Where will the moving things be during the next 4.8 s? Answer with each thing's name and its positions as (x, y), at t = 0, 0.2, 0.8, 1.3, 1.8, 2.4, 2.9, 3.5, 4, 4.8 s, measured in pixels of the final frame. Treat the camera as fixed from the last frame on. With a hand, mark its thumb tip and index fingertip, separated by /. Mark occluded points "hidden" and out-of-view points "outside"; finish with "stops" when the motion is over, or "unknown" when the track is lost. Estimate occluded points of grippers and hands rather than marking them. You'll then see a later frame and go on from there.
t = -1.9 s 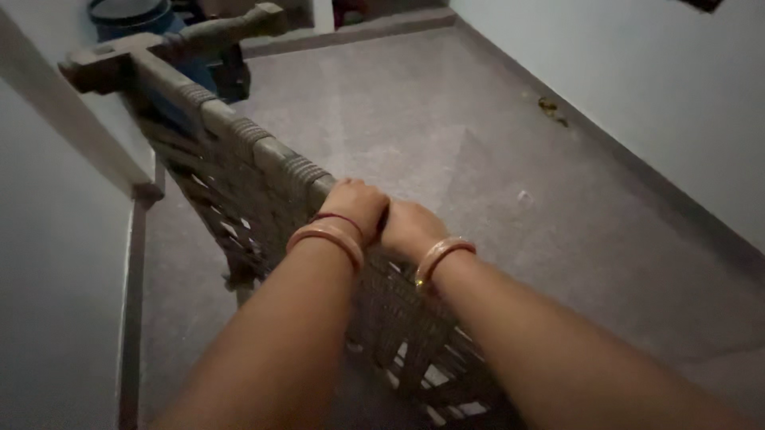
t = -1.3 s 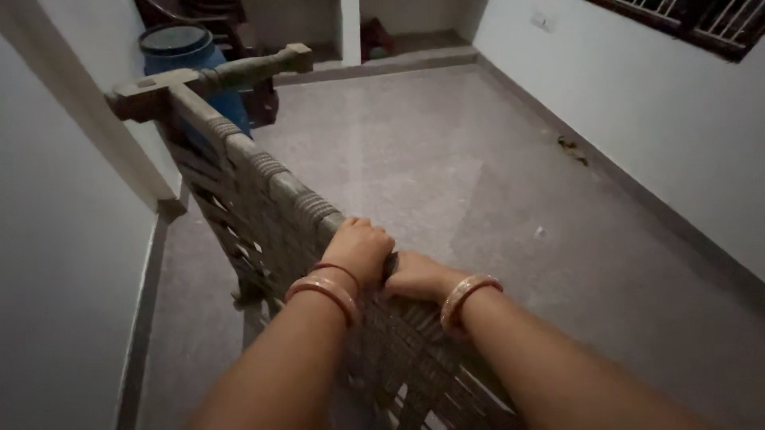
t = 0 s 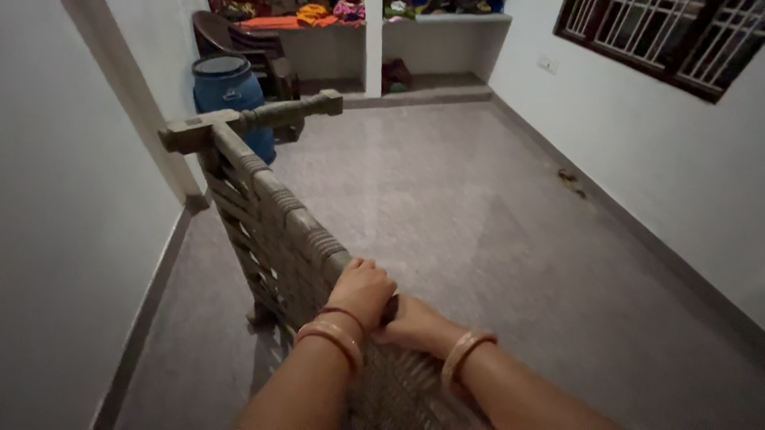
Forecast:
wooden cot with woven rope: (359, 358) (363, 379) (334, 330) (336, 312) (285, 245) (250, 219) (232, 221) (164, 227) (168, 243) (202, 216)
left hand: (376, 314)/(384, 296) (386, 326)/(392, 307) (412, 334)/(410, 318) (297, 257)/(332, 236) (238, 163)/(245, 146) (210, 161)/(203, 142) (223, 157)/(219, 149) (123, 185)/(124, 172) (137, 197)/(132, 185) (190, 176)/(185, 168)
right hand: (376, 336)/(382, 326) (390, 354)/(397, 346) (412, 353)/(407, 339) (380, 313)/(397, 287) (276, 192)/(304, 159) (234, 178)/(258, 179) (245, 174)/(269, 173) (164, 213)/(192, 199) (178, 222)/(201, 211) (214, 205)/(236, 202)

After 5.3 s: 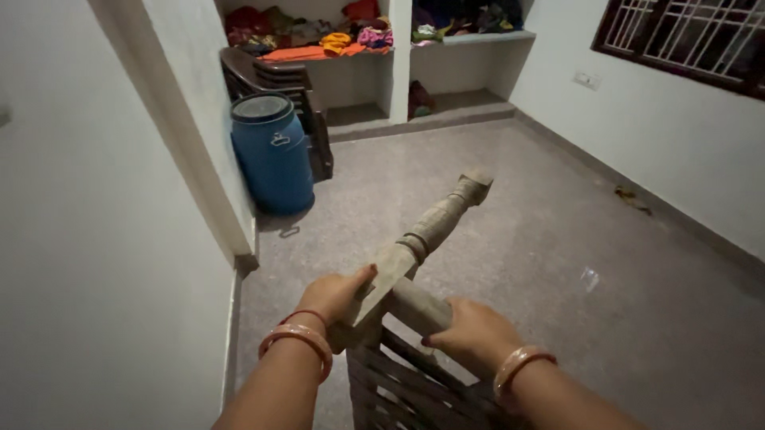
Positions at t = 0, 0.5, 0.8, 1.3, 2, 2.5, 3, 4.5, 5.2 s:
wooden cot with woven rope: (418, 376) (377, 399) (359, 415) (357, 404) outside outside outside outside hidden
left hand: (371, 270)/(356, 303) (319, 316)/(311, 354) (306, 365)/(311, 347) (314, 350)/(294, 372) (377, 342)/(334, 341) (302, 413)/(246, 403) outside outside unknown
right hand: (426, 346)/(441, 324) (395, 406)/(403, 368) outside/(399, 392) outside/(403, 386) outside/(408, 406) outside outside outside unknown

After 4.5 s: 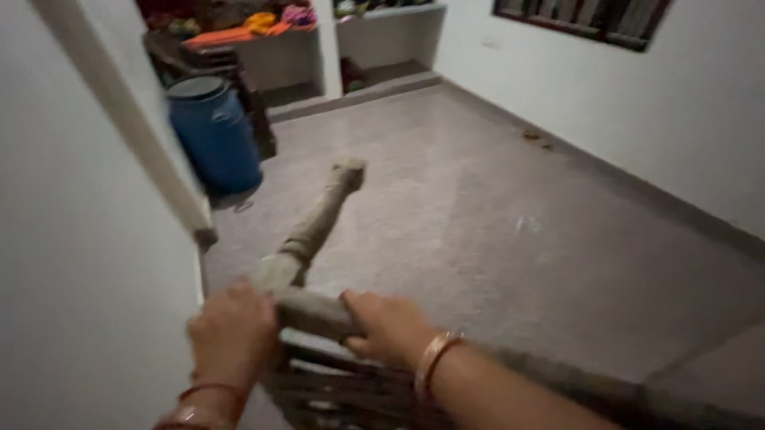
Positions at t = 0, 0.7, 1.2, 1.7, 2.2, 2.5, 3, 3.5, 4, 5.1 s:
wooden cot with woven rope: (406, 382) outside outside outside outside outside outside outside outside outside
left hand: (269, 296)/(245, 298) outside outside outside outside outside outside outside outside outside
right hand: (347, 345)/(345, 308) outside outside outside outside outside outside outside outside outside

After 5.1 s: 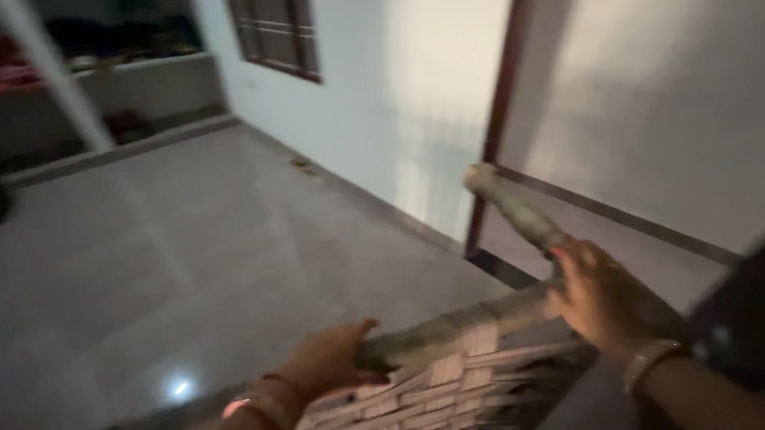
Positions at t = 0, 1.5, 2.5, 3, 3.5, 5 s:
wooden cot with woven rope: (430, 388) outside outside outside outside hidden
left hand: (389, 385)/(377, 322) outside outside outside outside unknown
right hand: (547, 284)/(553, 243) outside/(57, 419) outside outside outside unknown

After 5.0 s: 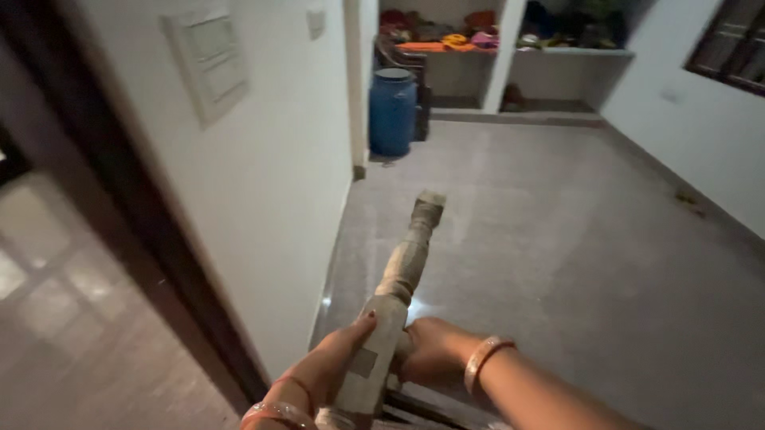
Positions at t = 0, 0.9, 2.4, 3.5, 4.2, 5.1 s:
wooden cot with woven rope: (400, 388) outside outside outside outside outside
left hand: (370, 316)/(386, 348) (358, 344)/(364, 373) (411, 378)/(396, 370) (423, 384)/(423, 388) outside outside
right hand: (404, 377)/(402, 365) (385, 413)/(388, 396) (418, 427)/(427, 406) outside outside outside

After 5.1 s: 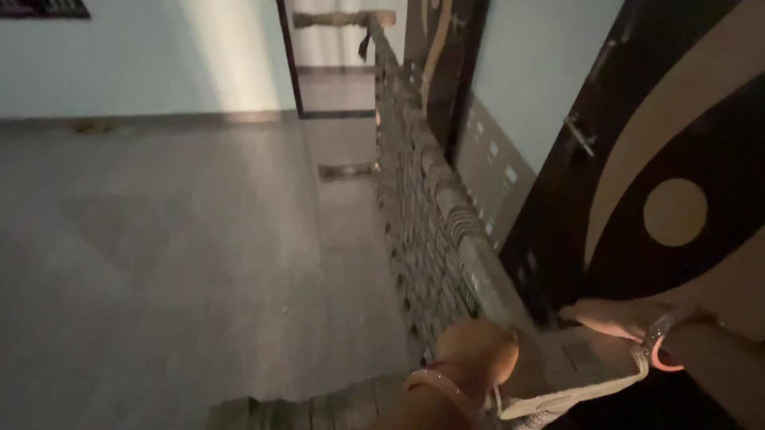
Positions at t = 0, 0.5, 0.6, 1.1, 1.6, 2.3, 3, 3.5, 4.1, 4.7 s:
wooden cot with woven rope: (424, 233) (399, 251) (393, 246) (385, 218) (380, 206) (375, 184) (364, 165) (377, 148) (380, 118) (379, 103)
left hand: (497, 352)/(492, 354) (444, 426)/(434, 358) (440, 425)/(430, 366) (466, 368)/(467, 351) (421, 280)/(475, 247) (451, 264)/(483, 259) (461, 268)/(475, 272) (453, 194)/(491, 190) (411, 136)/(427, 131) (397, 85)/(411, 78)
right hand: (555, 311)/(552, 326) (481, 326)/(506, 266) (486, 321)/(508, 268) (489, 304)/(497, 255) (485, 299)/(500, 255) (472, 290)/(492, 249) (457, 266)/(489, 246) (468, 271)/(506, 258) (436, 147)/(448, 143) (425, 127)/(436, 127)

